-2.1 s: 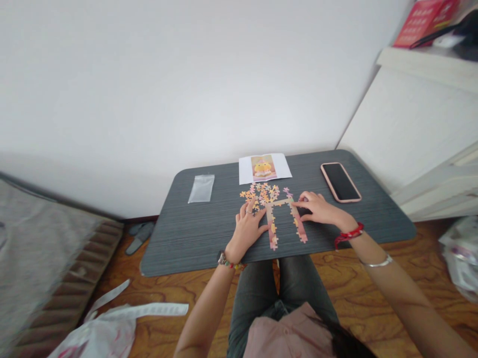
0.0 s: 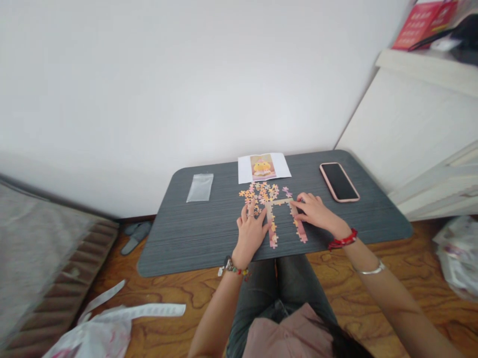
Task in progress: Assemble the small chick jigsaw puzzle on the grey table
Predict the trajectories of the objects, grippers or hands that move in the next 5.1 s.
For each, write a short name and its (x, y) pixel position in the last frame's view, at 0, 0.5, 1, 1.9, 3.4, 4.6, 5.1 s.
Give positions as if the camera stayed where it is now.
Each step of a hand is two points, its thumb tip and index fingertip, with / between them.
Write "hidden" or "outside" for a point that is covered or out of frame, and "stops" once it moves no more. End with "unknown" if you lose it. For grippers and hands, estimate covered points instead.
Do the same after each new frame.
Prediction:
purple edge puzzle piece: (303, 199) (303, 199) (302, 201) (310, 207) (283, 245) (277, 250) (277, 249)
left hand: (269, 223)/(267, 211) (265, 224)/(262, 209) (261, 233)/(260, 217) (261, 237)/(262, 224) (267, 246)/(271, 231) (267, 250)/(272, 235) (267, 249)/(272, 235)
right hand: (296, 216)/(290, 207) (305, 207)/(302, 198) (305, 202)/(305, 203) (312, 208)/(311, 206) (288, 246)/(289, 245) (279, 252)/(279, 248) (279, 253)/(279, 248)

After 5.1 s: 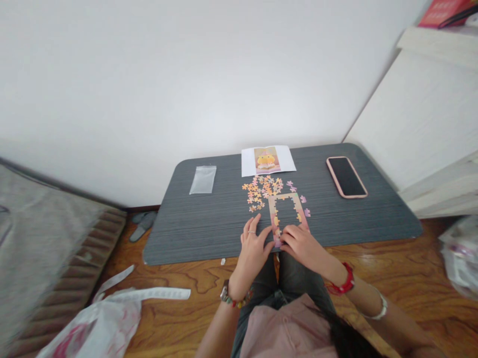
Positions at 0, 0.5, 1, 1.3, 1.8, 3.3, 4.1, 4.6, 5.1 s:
purple edge puzzle piece: (279, 243) (278, 243) (279, 243) (278, 241) (278, 238) (316, 207) stops
purple edge puzzle piece: (303, 199) (303, 199) (303, 199) (303, 199) (303, 199) (304, 200) (280, 243) stops
left hand: (269, 243)/(274, 229) (267, 240)/(273, 228) (272, 236)/(278, 232) (272, 236)/(278, 231) (274, 235)/(275, 231) (275, 234)/(276, 216) (269, 240)/(276, 235) (274, 242)/(280, 240) (276, 240)/(280, 241)
right hand: (281, 246)/(281, 242) (282, 246)/(282, 245) (283, 243)/(283, 245) (282, 240)/(283, 243) (282, 238)/(282, 238) (306, 201)/(307, 201) (283, 243)/(281, 246) stops

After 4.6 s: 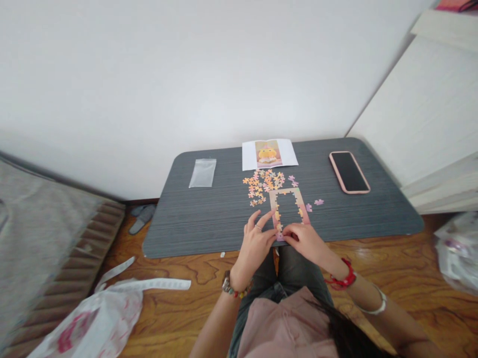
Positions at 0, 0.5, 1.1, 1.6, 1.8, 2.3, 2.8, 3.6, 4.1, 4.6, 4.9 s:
purple edge puzzle piece: (291, 178) (291, 178) (291, 178) (291, 178) (291, 178) (291, 178) (292, 177) (287, 177) (286, 179) (276, 172) (275, 171)
left hand: (275, 236)/(280, 235) (277, 234)/(280, 236) (276, 234)/(278, 238) (275, 233)/(278, 237) (275, 234)/(281, 233) (272, 225)/(276, 218) (275, 214)/(279, 208) (277, 184)/(282, 179) (284, 183)/(285, 181) (274, 177)/(273, 173) (272, 175)/(273, 172)
right hand: (285, 237)/(282, 240) (285, 237)/(282, 241) (284, 237)/(283, 240) (282, 235)/(280, 239) (292, 226)/(292, 230) (310, 210)/(308, 209) (296, 181)/(293, 179) (290, 182)/(288, 177) (289, 184)/(287, 180) (278, 176)/(279, 175) (277, 175)/(278, 174)

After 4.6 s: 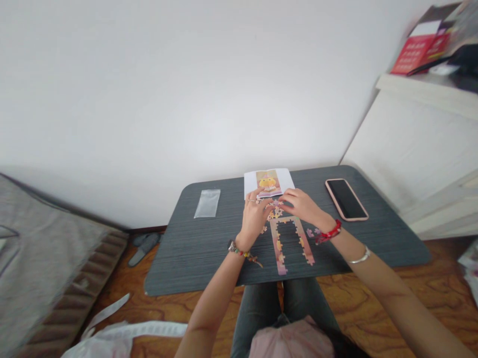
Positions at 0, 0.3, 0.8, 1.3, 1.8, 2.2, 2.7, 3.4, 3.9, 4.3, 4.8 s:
purple edge puzzle piece: (275, 203) (274, 202) (273, 202) (278, 220) (289, 267) stops
left hand: (274, 206)/(273, 203) (273, 204)/(273, 202) (273, 204)/(272, 202) (275, 222)/(276, 219) (284, 269)/(286, 259) (283, 274)/(289, 271) (284, 278)/(289, 274) (284, 279)/(289, 271) (283, 275)/(289, 270) (283, 273)/(288, 264) (281, 243)/(287, 238)
right hand: (278, 206)/(279, 204) (277, 204)/(278, 202) (277, 205)/(279, 203) (281, 222)/(283, 220) (294, 270)/(295, 269) (295, 272)/(295, 270) (294, 272)/(295, 270) (294, 278)/(290, 276) (295, 277)/(290, 274) (303, 264)/(298, 261) (305, 215)/(298, 211)

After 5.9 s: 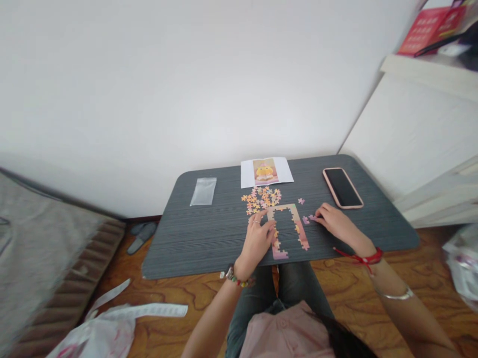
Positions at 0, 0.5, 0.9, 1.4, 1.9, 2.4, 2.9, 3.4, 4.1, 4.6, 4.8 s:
purple edge puzzle piece: (312, 217) (292, 211) (287, 211) (276, 205) (279, 207) (287, 241) (291, 254) stops
left hand: (273, 229)/(276, 224) (289, 216)/(290, 211) (281, 212)/(283, 214) (270, 204)/(272, 206) (272, 205)/(273, 207) (281, 241)/(283, 243) (283, 253)/(285, 255) (285, 256)/(287, 259) stops
right hand: (315, 218)/(317, 220) (296, 213)/(297, 213) (290, 214)/(290, 213) (283, 205)/(282, 207) (285, 206)/(283, 209) (295, 242)/(293, 242) (298, 253)/(297, 256) (298, 253)/(298, 256) (298, 261)/(295, 262) (311, 214)/(307, 210) (306, 204)/(301, 200)

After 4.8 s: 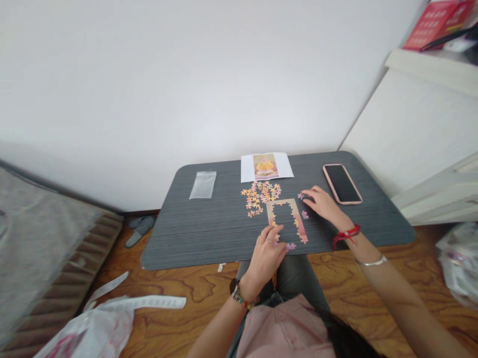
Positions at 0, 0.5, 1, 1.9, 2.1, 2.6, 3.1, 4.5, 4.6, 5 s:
pink-purple puzzle piece: (301, 196) (305, 201) (302, 199) (276, 191) (274, 191) (276, 194) (294, 244) (297, 245) stops
left hand: (285, 250)/(286, 252) (282, 249)/(284, 242) (276, 221)/(278, 215) (276, 194)/(275, 192) (273, 194)/(272, 191) (275, 197)/(273, 194) (292, 247)/(290, 245) (291, 249)/(296, 249) (291, 250)/(296, 250) (294, 248)/(295, 245)
right hand: (305, 200)/(301, 195) (307, 203)/(307, 203) (305, 202)/(304, 202) (279, 194)/(280, 191) (277, 194)/(279, 193) (279, 197)/(280, 195) (299, 246)/(298, 245) (301, 249)/(300, 251) (302, 252)/(299, 252) (308, 220)/(306, 217)

